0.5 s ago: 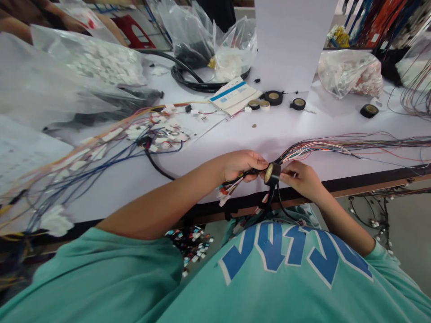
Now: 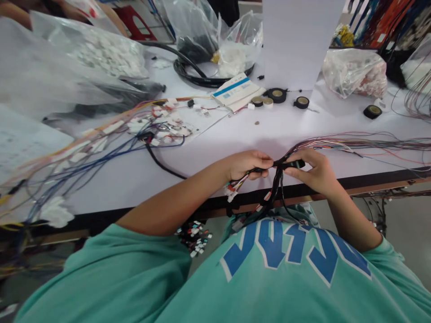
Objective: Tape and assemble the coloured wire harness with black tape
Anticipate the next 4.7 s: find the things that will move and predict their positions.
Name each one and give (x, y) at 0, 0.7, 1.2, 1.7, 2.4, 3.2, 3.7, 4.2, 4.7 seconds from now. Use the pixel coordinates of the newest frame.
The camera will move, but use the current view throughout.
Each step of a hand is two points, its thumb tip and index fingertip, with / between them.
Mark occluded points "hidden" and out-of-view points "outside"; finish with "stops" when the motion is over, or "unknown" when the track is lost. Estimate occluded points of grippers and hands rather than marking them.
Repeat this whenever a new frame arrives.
coloured wire harness: (279, 163) (284, 160) (281, 159) (278, 162) (276, 163) (278, 163) (276, 157) (275, 153) (276, 152)
black tape roll: (296, 164) (276, 157) (273, 159) (269, 162) (263, 170) (270, 170) (285, 166) (273, 166) (270, 162)
left hand: (277, 167)/(274, 169) (277, 168)/(279, 169) (268, 166)/(273, 163) (268, 170)/(264, 172) (265, 174)/(265, 172) (279, 170)/(263, 170) (277, 159)/(264, 164) (278, 176)/(266, 168) (274, 167)/(273, 162)
right hand: (282, 169)/(283, 166) (278, 164)/(278, 160) (282, 164)/(286, 162) (272, 172)/(278, 165) (273, 172)/(275, 168) (283, 172)/(283, 168) (285, 169)/(279, 166) (281, 165)/(274, 166) (278, 162)/(282, 170)

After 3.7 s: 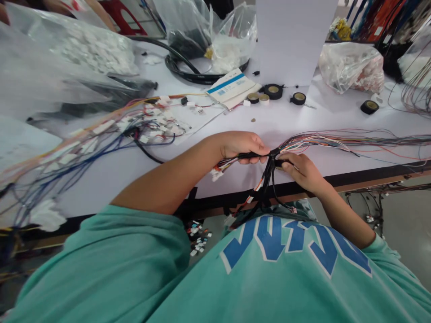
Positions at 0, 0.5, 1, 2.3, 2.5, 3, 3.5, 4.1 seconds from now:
black tape roll: (282, 162) (270, 163) (267, 159) (262, 150) (262, 150) (257, 149) (258, 156) (258, 165)
left hand: (274, 156)/(261, 162) (276, 173)/(263, 165) (271, 164)/(270, 159) (271, 158)/(271, 143) (270, 158)/(264, 148) (249, 153)/(259, 144) (252, 160)/(249, 160) (256, 164)/(260, 161)
right hand: (282, 165)/(276, 163) (278, 162)/(271, 163) (275, 159)/(280, 167) (271, 154)/(271, 153) (271, 154)/(274, 159) (267, 154)/(272, 153) (269, 158)/(269, 148) (270, 162)/(267, 150)

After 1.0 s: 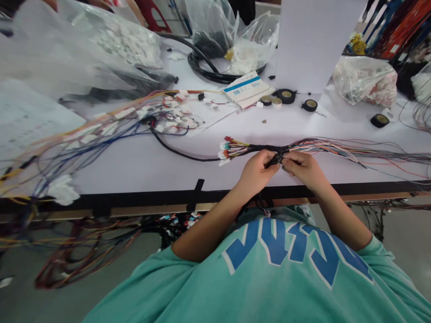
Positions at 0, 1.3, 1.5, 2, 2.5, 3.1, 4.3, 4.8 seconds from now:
coloured wire harness: (281, 152) (285, 151) (283, 152) (283, 151) (284, 153) (284, 156) (286, 158) (289, 159)
black tape roll: (275, 161) (271, 152) (270, 151) (266, 150) (267, 157) (266, 166) (291, 167) (280, 150)
left hand: (278, 166)/(277, 161) (279, 160)/(279, 146) (278, 160)/(273, 150) (258, 153)/(268, 146) (260, 160)/(257, 159) (264, 164)/(268, 162) (280, 157)/(277, 168) (281, 167)/(281, 168)
right hand: (283, 161)/(286, 170) (280, 156)/(280, 155) (279, 157)/(281, 162) (276, 156)/(280, 155) (277, 160)/(277, 150) (278, 164)/(276, 152) (288, 170)/(283, 163) (284, 163)/(282, 161)

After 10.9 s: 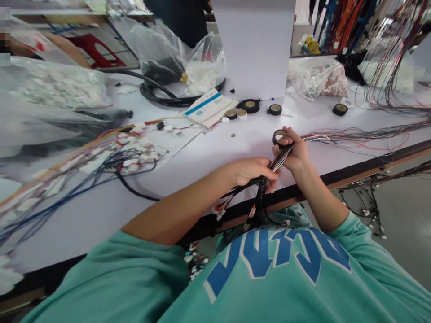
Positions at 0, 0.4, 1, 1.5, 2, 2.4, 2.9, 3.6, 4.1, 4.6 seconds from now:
coloured wire harness: (268, 170) (276, 165) (279, 166) (267, 172) (262, 174) (263, 173) (264, 173) (267, 172) (268, 172) (270, 166)
black tape roll: (283, 139) (291, 130) (302, 126) (303, 161) (280, 174) (277, 170) (282, 176) (271, 163) (264, 157) (263, 155)
left hand: (279, 178)/(280, 177) (288, 160)/(282, 170) (286, 157)/(283, 172) (274, 152)/(281, 166) (267, 167)/(267, 170) (266, 165)/(269, 167) (271, 168)/(268, 168) (271, 166)/(271, 167) (275, 166)/(272, 173) (274, 168)/(270, 164)
right hand: (286, 124)/(283, 132) (296, 117)/(292, 123) (308, 116)/(302, 120) (310, 136)/(299, 154) (274, 174)/(267, 153) (272, 172)/(269, 152) (274, 177)/(272, 169) (268, 167)/(266, 163) (265, 166)/(262, 152) (281, 169)/(279, 164)

